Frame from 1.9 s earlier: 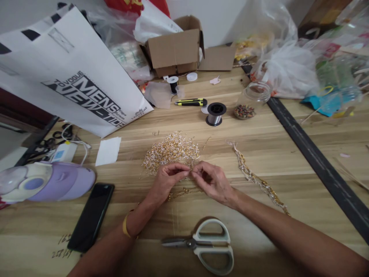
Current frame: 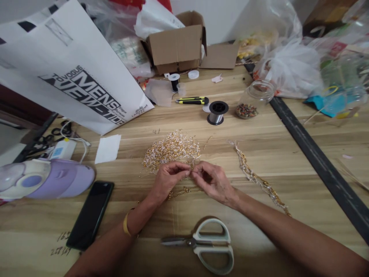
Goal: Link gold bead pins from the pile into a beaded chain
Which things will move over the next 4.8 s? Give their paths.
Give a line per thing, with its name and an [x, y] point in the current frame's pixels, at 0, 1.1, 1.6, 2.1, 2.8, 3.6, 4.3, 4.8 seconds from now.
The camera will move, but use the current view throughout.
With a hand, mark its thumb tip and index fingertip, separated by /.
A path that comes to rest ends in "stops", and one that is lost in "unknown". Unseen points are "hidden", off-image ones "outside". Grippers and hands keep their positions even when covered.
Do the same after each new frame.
left hand: [192, 173]/[190, 169] [191, 173]/[191, 170] [190, 173]/[192, 171] [190, 173]/[192, 172] [190, 173]/[192, 173] [191, 173]/[193, 173] [189, 171]/[191, 171] [191, 179]/[190, 183]
right hand: [194, 175]/[194, 178] [194, 175]/[194, 178] [194, 176]/[195, 179] [194, 176]/[195, 179] [194, 176]/[195, 179] [193, 173]/[194, 177] [194, 170]/[195, 173] [198, 163]/[199, 167]

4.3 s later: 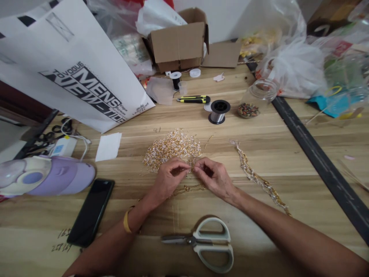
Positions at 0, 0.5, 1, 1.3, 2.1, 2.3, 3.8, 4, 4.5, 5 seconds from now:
left hand: [189, 169]/[192, 170] [191, 178]/[191, 182] [191, 177]/[188, 183] [185, 166]/[183, 170] [177, 157]/[179, 157] [179, 159]/[180, 160] [179, 163]/[180, 165] [178, 163]/[179, 165] [175, 159]/[178, 159] [173, 158]/[175, 159]
right hand: [195, 169]/[196, 172] [199, 162]/[200, 166] [198, 163]/[199, 167] [197, 164]/[198, 168] [197, 165]/[198, 169] [197, 165]/[199, 170] [194, 169]/[196, 172] stops

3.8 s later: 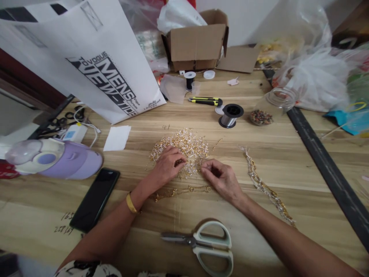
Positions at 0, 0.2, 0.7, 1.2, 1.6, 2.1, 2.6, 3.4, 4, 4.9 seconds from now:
small gold bead pin: hidden hidden hidden hidden hidden hidden [187, 155] [197, 167] [198, 168] [199, 169]
left hand: [186, 162]/[186, 164] [185, 162]/[185, 165] [182, 157]/[185, 158] [180, 156]/[182, 157] [183, 156]/[186, 156] [187, 156]/[187, 157] [188, 154]/[188, 157] [201, 168]/[194, 173] [202, 170]/[196, 174] [202, 170]/[197, 174]

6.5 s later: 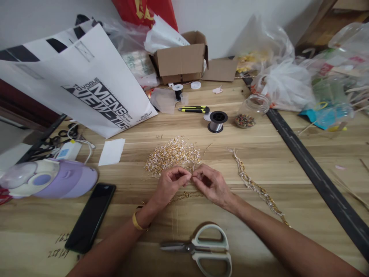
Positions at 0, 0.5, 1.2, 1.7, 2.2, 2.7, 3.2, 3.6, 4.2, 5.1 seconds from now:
thin gold bead pin strand: [192, 175] [207, 167] [187, 174] [190, 175] stops
left hand: [193, 176]/[191, 180] [190, 174]/[187, 178] [188, 173]/[188, 176] [188, 177]/[188, 182] [185, 176]/[185, 180] [169, 159]/[170, 162] [177, 161]/[176, 165] [175, 162]/[175, 166] [173, 159]/[176, 162] [177, 163]/[178, 166]
right hand: [194, 180]/[193, 180] [213, 155]/[214, 168] [184, 179]/[187, 174] [192, 180]/[192, 183] [191, 180]/[190, 183] [192, 177]/[192, 181] stops

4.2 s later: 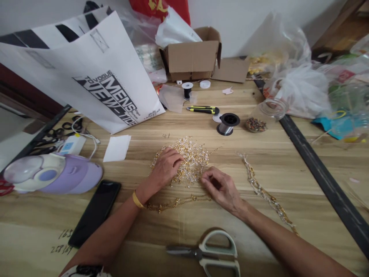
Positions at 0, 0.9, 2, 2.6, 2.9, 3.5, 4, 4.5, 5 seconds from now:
small gold bead pin: hidden hidden hidden hidden [189, 160] [189, 161] [195, 168] [201, 179] [200, 176]
left hand: [181, 160]/[184, 163] [186, 164]/[187, 168] [191, 163]/[191, 165] [192, 161]/[191, 165] [189, 160]/[190, 162] [189, 162]/[189, 162] [196, 170]/[195, 169] [203, 181]/[201, 179] [199, 176]/[200, 176]

